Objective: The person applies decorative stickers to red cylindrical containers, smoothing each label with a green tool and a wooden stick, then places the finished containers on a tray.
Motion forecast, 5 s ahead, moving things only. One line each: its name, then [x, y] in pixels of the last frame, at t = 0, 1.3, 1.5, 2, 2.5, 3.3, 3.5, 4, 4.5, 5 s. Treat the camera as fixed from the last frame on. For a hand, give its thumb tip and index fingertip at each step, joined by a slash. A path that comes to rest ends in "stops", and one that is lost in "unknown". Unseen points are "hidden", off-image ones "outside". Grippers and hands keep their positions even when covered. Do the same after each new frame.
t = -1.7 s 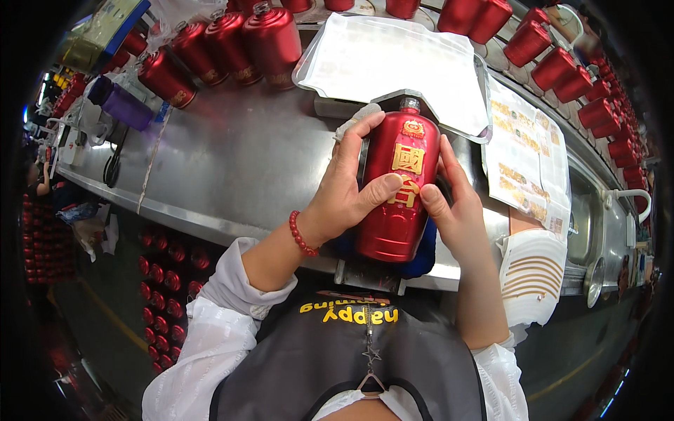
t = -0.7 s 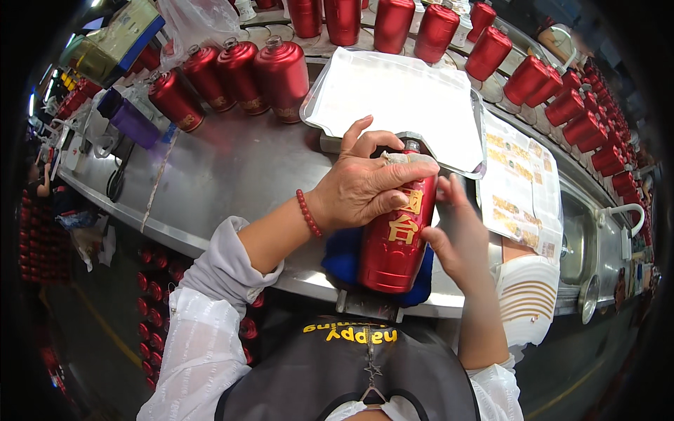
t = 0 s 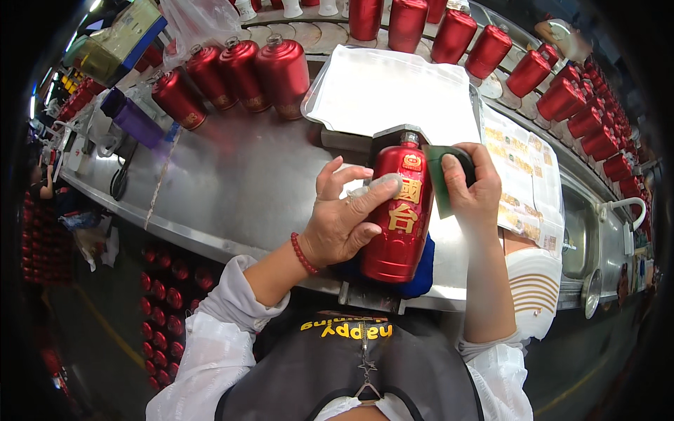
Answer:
green scraper card: [449, 177] [433, 223] [436, 220] [384, 229] [435, 226] hidden hidden hidden hidden hidden
gold dragon label decal: hidden hidden hidden hidden hidden [513, 145] [513, 145] [498, 138] [504, 131] [525, 132]
left hand: [384, 230]/[393, 185] [389, 278]/[415, 232] [384, 281]/[392, 224] [391, 273]/[373, 202] [389, 275]/[365, 202] [402, 278]/[419, 235] [407, 248]/[423, 208] [395, 262]/[406, 230] [398, 257]/[411, 232] [408, 214]/[428, 188]
right hand: [446, 155]/[450, 152] [439, 204]/[430, 201] [439, 201]/[436, 197] [397, 249]/[390, 238] [428, 222]/[435, 213] [505, 236]/[498, 223] [542, 211]/[535, 200] [518, 143]/[528, 133] [522, 131]/[526, 130] [541, 119]/[544, 118]

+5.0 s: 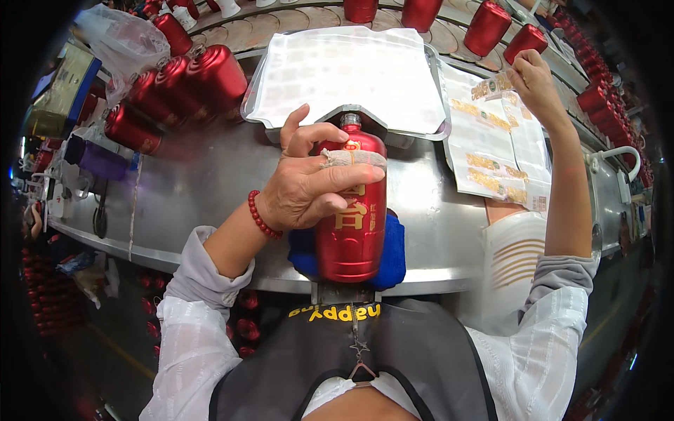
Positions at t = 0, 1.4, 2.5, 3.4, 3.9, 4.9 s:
red bottle with gold characters: [351, 200] [332, 229] [332, 229] [328, 231] [330, 230] [318, 228]
gold dragon label decal: [493, 86] [406, 287] [354, 241] [355, 235] [354, 235] [342, 240]
left hand: [353, 208]/[377, 172] [373, 273]/[377, 245] [318, 225]/[318, 234] [327, 232]/[310, 190] [345, 253]/[312, 178] [363, 273]/[361, 243]
right hand: [510, 71]/[514, 69] [458, 305]/[497, 290] [407, 225]/[419, 233] [390, 228]/[395, 186] [368, 249]/[392, 182] [373, 263]/[373, 229]

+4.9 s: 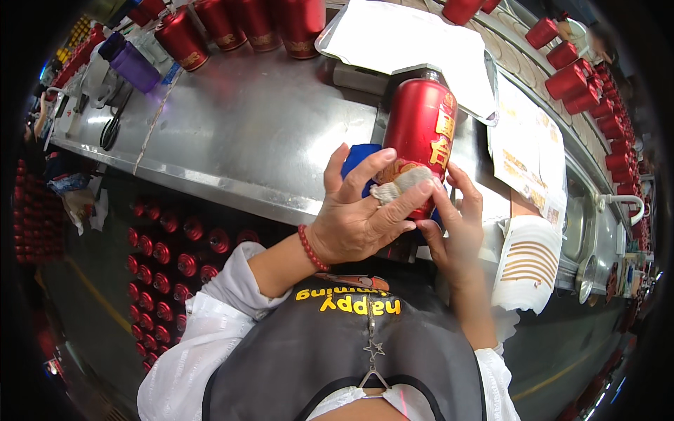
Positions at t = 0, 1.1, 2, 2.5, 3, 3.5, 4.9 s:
red bottle with gold characters: [419, 139] [431, 147] [433, 147] [436, 150] [428, 146] [407, 136] [387, 131]
green scraper card: hidden hidden [446, 193] [448, 200] [441, 196] [407, 180] [440, 186]
gold dragon label decal: [413, 174] [400, 180] [398, 179] [405, 181] [413, 179] hidden [407, 175]
left hand: [411, 222]/[425, 184] [399, 218]/[375, 139] [394, 214]/[370, 138] [397, 212]/[383, 131] [403, 175]/[379, 121] [377, 170]/[373, 130] [380, 206]/[383, 165]
right hand: [415, 219]/[431, 179] [418, 221]/[434, 183] [451, 181]/[449, 173] [460, 192]/[458, 172] [450, 187]/[453, 161] [418, 168]/[416, 128] [444, 175]/[446, 155]

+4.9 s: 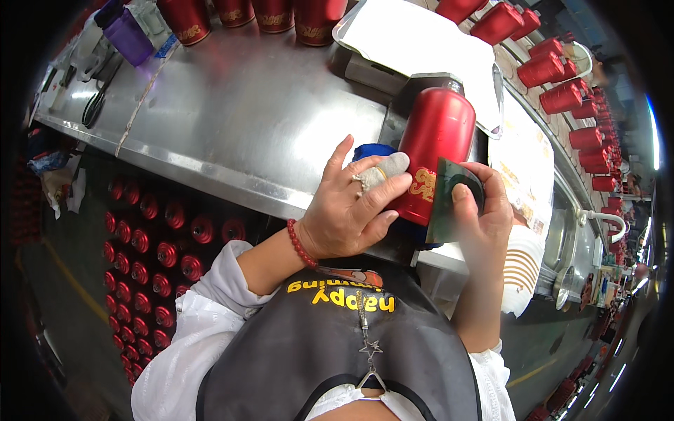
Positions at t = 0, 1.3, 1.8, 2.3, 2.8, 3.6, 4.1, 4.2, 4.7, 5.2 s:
green scraper card: [453, 198] [456, 199] [444, 210] [449, 206] [445, 210] [429, 233] [419, 242] [446, 234] hidden hidden
gold dragon label decal: [423, 184] [429, 188] [410, 180] [417, 187] [424, 195] [419, 181] [418, 181] [409, 175] [412, 170] [410, 164]
left hand: [391, 212]/[402, 172] [417, 226]/[431, 157] [406, 223]/[394, 145] [403, 232]/[439, 209] [445, 171]/[469, 145] [399, 210]/[402, 136] [405, 214]/[409, 133] [399, 214]/[397, 133] [399, 205]/[389, 130] [394, 197]/[378, 127]
right hand: [458, 188]/[461, 169] [462, 191]/[467, 177] [462, 196]/[464, 181] [455, 195]/[455, 182] [452, 200]/[452, 185] [434, 231]/[450, 220] [427, 239]/[441, 227] [442, 239]/[456, 220] [528, 266]/[527, 254] [518, 290]/[522, 291]

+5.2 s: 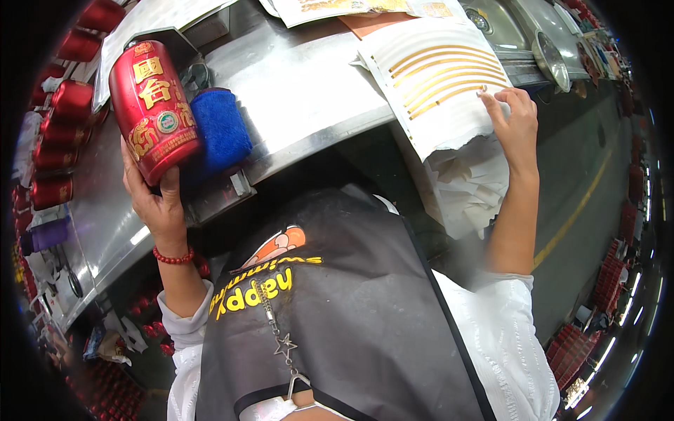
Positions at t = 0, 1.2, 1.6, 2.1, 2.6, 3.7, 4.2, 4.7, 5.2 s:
thin gold strip decal: [448, 98] [472, 89] [392, 125] [234, 168] [204, 148] [204, 147] [212, 139] stops
left hand: [172, 163]/[126, 139] [450, 113]/[444, 117] [358, 161]/[357, 166] [200, 190]/[191, 188] [161, 173]/[164, 180] [153, 167]/[140, 144] [170, 160]/[138, 138] [155, 163]/[138, 138] [159, 163]/[139, 138]
right hand: [487, 98]/[495, 95] [521, 75]/[521, 75] [449, 70]/[444, 62] [226, 191]/[232, 174] [214, 144]/[217, 136] [226, 130]/[238, 128] stops

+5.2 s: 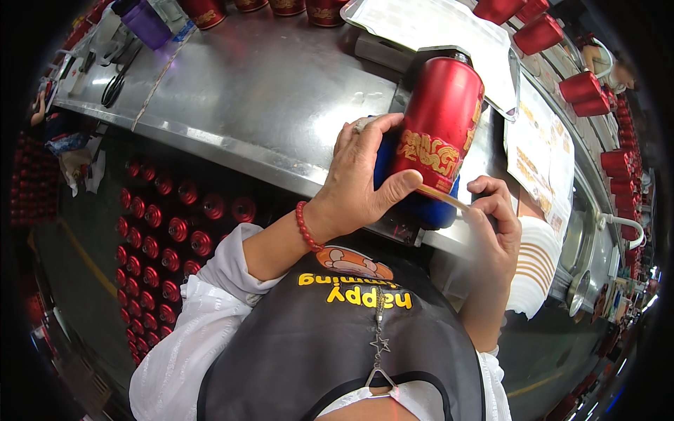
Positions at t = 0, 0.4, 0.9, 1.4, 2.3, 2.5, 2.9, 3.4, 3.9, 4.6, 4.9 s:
thin gold strip decal: [441, 197] [439, 198] [432, 194] [421, 190] [441, 198] [425, 191] [444, 203] [438, 198] [435, 197] [447, 203] [443, 200]
left hand: [421, 178]/[397, 119] [419, 184]/[395, 116] [416, 178]/[392, 115] [378, 205]/[400, 187] [404, 207]/[425, 211] [410, 192]/[431, 168] [402, 209]/[419, 218] [391, 197]/[409, 202] [408, 187]/[430, 176] [409, 205]/[420, 213] [398, 205]/[413, 208]
right hand: [467, 213]/[471, 220] [463, 213]/[466, 217] [450, 199]/[458, 207] [438, 196]/[454, 202] [442, 205]/[449, 208] [444, 211]/[451, 214] [456, 217]/[464, 221] [460, 214]/[466, 219] [458, 214]/[464, 219] [457, 214]/[464, 219] [468, 219]/[474, 225]

